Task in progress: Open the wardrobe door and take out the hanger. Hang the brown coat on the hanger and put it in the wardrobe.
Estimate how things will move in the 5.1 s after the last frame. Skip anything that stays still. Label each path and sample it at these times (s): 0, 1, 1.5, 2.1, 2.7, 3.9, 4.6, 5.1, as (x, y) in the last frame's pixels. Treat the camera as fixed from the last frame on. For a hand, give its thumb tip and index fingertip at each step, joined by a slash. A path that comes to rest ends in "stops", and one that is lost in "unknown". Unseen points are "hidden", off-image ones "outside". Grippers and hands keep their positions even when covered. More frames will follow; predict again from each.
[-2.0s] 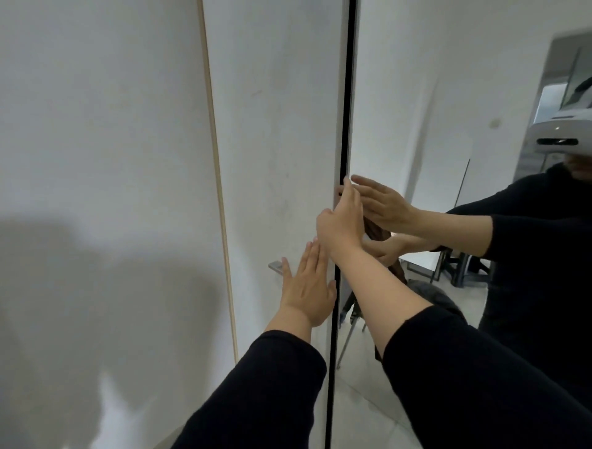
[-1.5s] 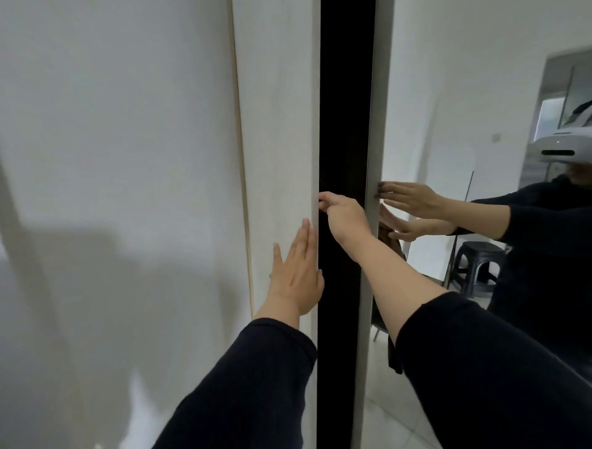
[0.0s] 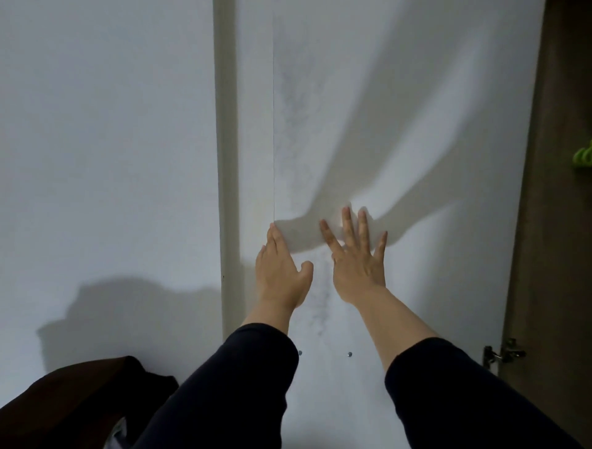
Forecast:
white wardrobe door: (393, 231) (401, 190) (51, 402) stops
green plastic hanger: (586, 156) (586, 156) (586, 156) outside outside outside (236, 405) (100, 393)
green plastic hanger: (577, 157) (577, 157) (577, 157) outside outside outside hidden hidden
left hand: (304, 260)/(272, 222) (515, 239)/(521, 193) (590, 172)/outside outside outside outside (236, 331)/(239, 335) (81, 364)/(95, 359)
right hand: (344, 262)/(329, 215) outside outside outside outside outside (277, 339)/(284, 370) (123, 333)/(123, 374)

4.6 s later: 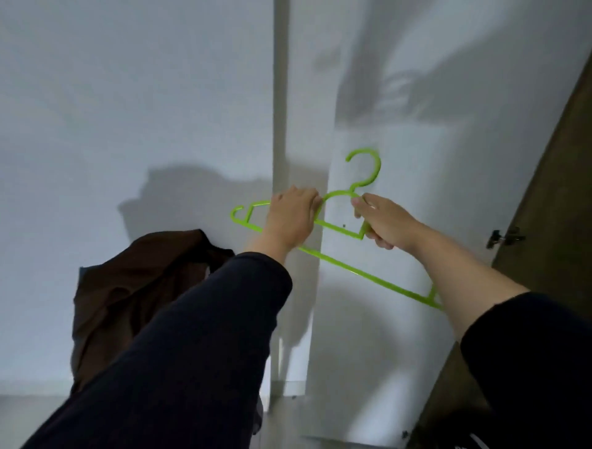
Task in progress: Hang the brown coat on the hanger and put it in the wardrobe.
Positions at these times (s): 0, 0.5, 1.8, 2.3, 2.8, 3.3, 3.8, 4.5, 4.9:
green plastic hanger: (337, 227) (211, 233) (218, 220) (213, 232) (162, 230) (158, 222) (168, 222) (147, 195) (150, 192)
brown coat: (139, 292) (139, 292) (149, 311) (127, 314) (101, 319) (138, 310) (144, 324) (124, 324) (130, 324)
left hand: (316, 194)/(312, 201) (196, 214)/(198, 215) (122, 192)/(118, 203) (126, 183)/(117, 201) (143, 178)/(136, 190) (164, 182)/(160, 198) (149, 197)/(155, 189) (117, 186)/(126, 156) (114, 179)/(136, 144)
right hand: (352, 197)/(357, 218) (221, 195)/(224, 225) (242, 184)/(245, 212) (231, 197)/(233, 218) (174, 186)/(181, 214) (181, 176)/(158, 199) (204, 197)/(188, 192) (178, 243)/(187, 247) (224, 255)/(224, 253)

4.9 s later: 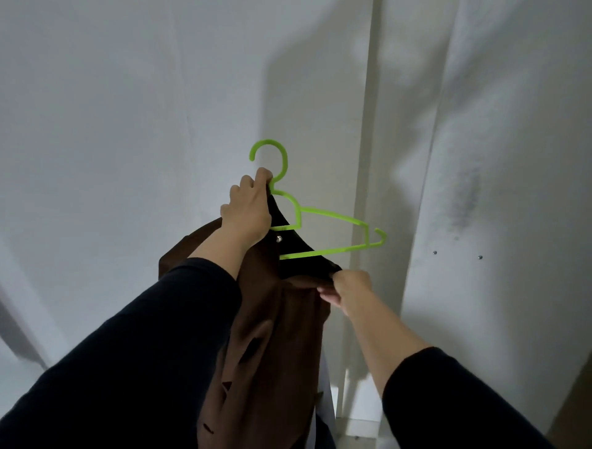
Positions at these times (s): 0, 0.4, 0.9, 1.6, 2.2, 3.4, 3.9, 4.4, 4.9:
green plastic hanger: (280, 219) (310, 202) (422, 176) outside outside outside outside outside outside
brown coat: (264, 343) (326, 324) (554, 340) outside outside outside outside outside outside
left hand: (249, 209)/(266, 178) (277, 198)/(287, 160) (380, 171)/(384, 141) (548, 183)/(571, 152) outside outside outside outside outside
right hand: (330, 280)/(327, 277) (401, 232)/(399, 224) outside outside outside outside outside outside unknown

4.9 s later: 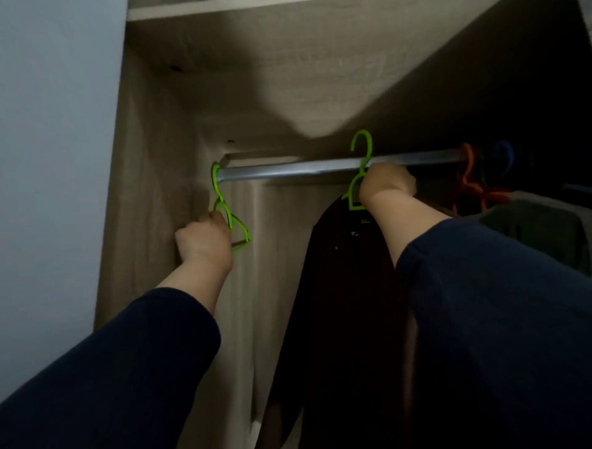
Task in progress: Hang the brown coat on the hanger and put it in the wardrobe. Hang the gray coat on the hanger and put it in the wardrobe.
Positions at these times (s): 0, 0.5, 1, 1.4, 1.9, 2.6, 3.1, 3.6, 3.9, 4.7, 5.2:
green plastic hanger: (363, 197) (365, 218) (364, 216) (377, 216) (401, 225) hidden hidden hidden hidden hidden hidden
green plastic hanger: (223, 215) (254, 210) (291, 203) (316, 263) outside hidden hidden hidden hidden hidden hidden
brown coat: (352, 324) (370, 342) (369, 354) outside hidden hidden hidden hidden hidden hidden hidden
left hand: (212, 236)/(210, 220) (248, 230)/(242, 229) (283, 227)/(283, 225) (299, 305)/(303, 291) outside unknown
right hand: (381, 177)/(383, 178) (379, 203)/(377, 205) (382, 214)/(378, 216) (341, 239)/(335, 239) (290, 426)/(291, 442) unknown

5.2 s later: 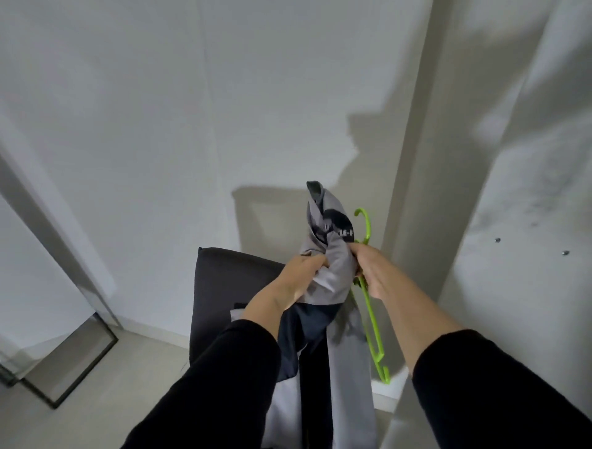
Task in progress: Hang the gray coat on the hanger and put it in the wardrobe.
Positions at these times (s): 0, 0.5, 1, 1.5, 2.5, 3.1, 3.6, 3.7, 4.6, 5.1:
green plastic hanger: (364, 282) (459, 263) outside outside outside outside outside outside outside outside
gray and navy coat: (319, 338) (425, 349) outside outside hidden hidden outside outside outside outside
left hand: (321, 262)/(321, 272) (378, 217)/(378, 223) (492, 144)/(481, 167) (589, 203)/(540, 219) outside (573, 313)/outside outside outside outside outside
right hand: (338, 243)/(335, 253) (441, 208)/(441, 225) outside outside outside outside outside outside outside outside

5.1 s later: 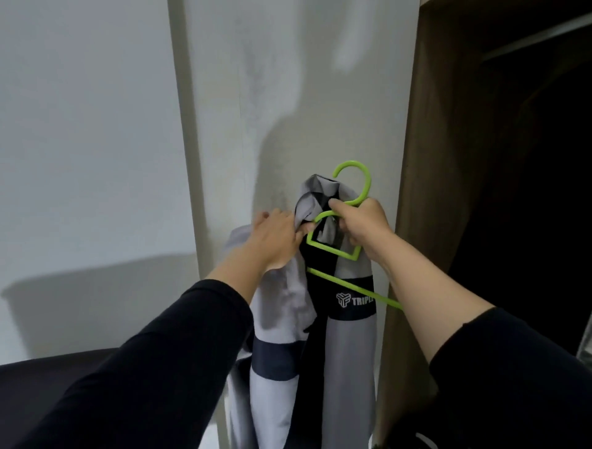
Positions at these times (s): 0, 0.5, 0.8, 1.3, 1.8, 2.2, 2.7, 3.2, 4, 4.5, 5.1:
green plastic hanger: (334, 241) (316, 208) (287, 213) (300, 189) (356, 189) (403, 191) (432, 190) (461, 165) (465, 126) (528, 76) (546, 70)
brown coat: (532, 213) (532, 213) (532, 213) (532, 213) (532, 213) (532, 213) (532, 213) (532, 213) (532, 213) (543, 156) (580, 151)
gray and navy coat: (310, 329) (314, 326) (296, 327) (304, 310) (356, 307) (407, 310) (442, 314) (466, 291) (474, 207) (515, 177) (555, 168)
left hand: (308, 223)/(296, 227) (295, 188)/(274, 198) (270, 195)/(251, 206) (281, 174)/(265, 190) (311, 206)/(301, 190) (322, 186)/(322, 190) (405, 189)/(403, 173) (504, 170)/(469, 175) (471, 123)/(473, 132) (534, 73)/(541, 79) (558, 71)/(567, 72)
right hand: (331, 204)/(338, 213) (398, 229)/(402, 219) (419, 236)/(410, 231) (358, 178)/(351, 168) (388, 178)/(385, 173) (438, 179)/(438, 170) (461, 179)/(469, 172) (522, 174)/(515, 166) (510, 78)/(526, 75) (581, 72)/outside outside

